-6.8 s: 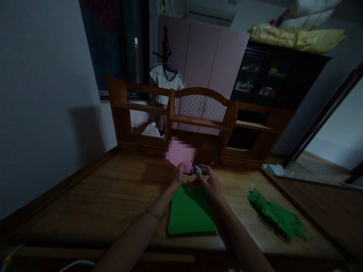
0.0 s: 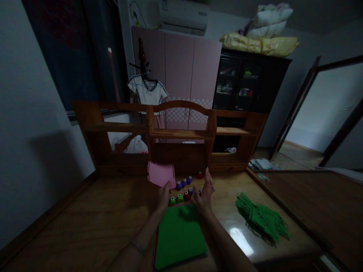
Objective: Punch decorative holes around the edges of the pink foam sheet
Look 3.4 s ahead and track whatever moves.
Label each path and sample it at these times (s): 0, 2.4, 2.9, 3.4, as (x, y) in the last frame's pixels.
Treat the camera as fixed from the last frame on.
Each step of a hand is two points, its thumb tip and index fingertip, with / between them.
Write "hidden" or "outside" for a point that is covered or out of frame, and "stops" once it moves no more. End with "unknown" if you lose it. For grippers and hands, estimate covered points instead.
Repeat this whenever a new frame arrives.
right hand: (197, 186)/(207, 172) (214, 185)/(214, 190) (207, 182)/(211, 189) (210, 179)/(215, 187)

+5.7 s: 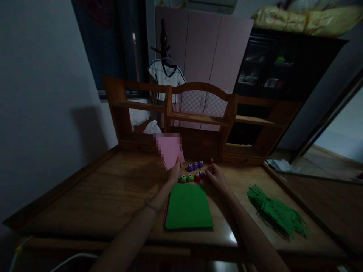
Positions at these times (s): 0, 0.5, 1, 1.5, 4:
pink foam sheet: (170, 150) (171, 151) (172, 151) (172, 151) (148, 155)
left hand: (180, 157)/(181, 166) (181, 158)/(182, 165) (181, 158)/(182, 165) (182, 159)/(182, 167) (165, 157)/(169, 164)
right hand: (207, 171)/(208, 172) (206, 174)/(206, 174) (206, 173)/(206, 174) (206, 173)/(206, 174) (203, 178)/(201, 171)

